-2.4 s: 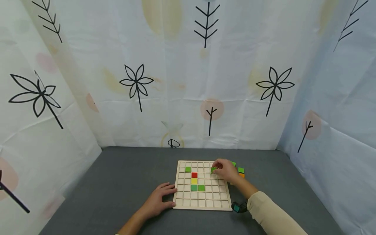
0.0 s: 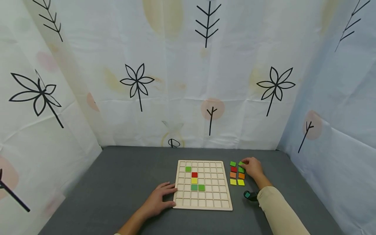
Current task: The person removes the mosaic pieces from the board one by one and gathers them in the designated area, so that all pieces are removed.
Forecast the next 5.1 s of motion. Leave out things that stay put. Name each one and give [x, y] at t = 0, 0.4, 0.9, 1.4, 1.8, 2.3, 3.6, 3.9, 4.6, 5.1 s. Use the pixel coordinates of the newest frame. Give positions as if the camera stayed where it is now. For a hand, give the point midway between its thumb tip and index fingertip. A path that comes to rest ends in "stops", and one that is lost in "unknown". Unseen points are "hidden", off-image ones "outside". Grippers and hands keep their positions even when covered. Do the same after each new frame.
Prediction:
right hand: [242, 165] [242, 164] [234, 163] [222, 168] [214, 172] [205, 180] [200, 189] stops

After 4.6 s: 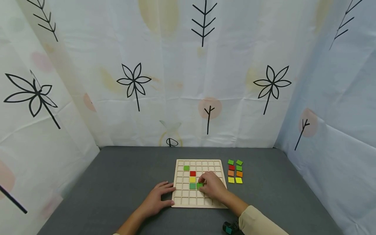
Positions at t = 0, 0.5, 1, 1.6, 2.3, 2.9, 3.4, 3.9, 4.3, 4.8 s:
green square mosaic tile: [200, 186] [200, 186] [204, 182] [217, 172] [229, 167] [238, 164] [246, 165] stops
right hand: [198, 187] [197, 188] [202, 184] [215, 173] [227, 169] [237, 166] [245, 167] stops

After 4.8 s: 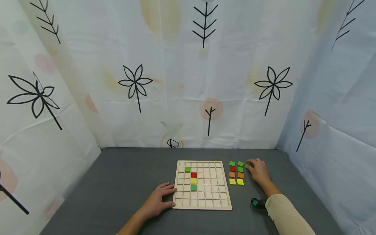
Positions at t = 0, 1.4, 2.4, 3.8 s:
right hand: [247, 166] [218, 167] [200, 174] [193, 176]

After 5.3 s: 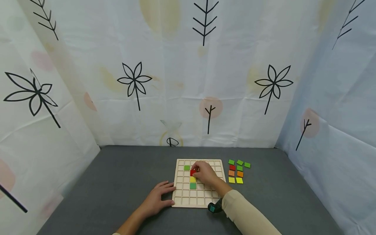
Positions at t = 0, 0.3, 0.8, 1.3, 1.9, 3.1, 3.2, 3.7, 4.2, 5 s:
red square mosaic tile: [193, 172] [193, 172] [197, 170] [207, 168] [223, 168] [247, 170] stops
right hand: [191, 174] [191, 173] [195, 171] [205, 169] [222, 169] [247, 171] stops

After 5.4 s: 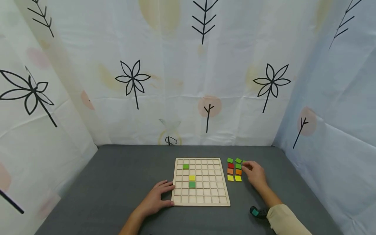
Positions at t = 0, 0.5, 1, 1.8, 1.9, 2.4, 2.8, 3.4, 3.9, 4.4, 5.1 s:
right hand: [243, 167] [231, 167] [216, 169] [196, 176] [195, 177] [191, 180] stops

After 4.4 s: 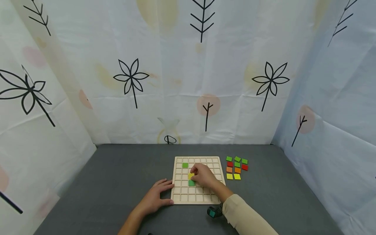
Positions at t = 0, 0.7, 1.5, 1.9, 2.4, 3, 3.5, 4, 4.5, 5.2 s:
yellow square mosaic tile: [192, 176] [193, 174] [206, 172] [215, 171] [229, 170] [243, 172] [246, 174] [246, 173] [245, 173] hidden
right hand: [190, 178] [191, 177] [203, 173] [213, 173] [228, 171] [242, 173] [245, 176] [246, 174] [245, 174] [237, 168]

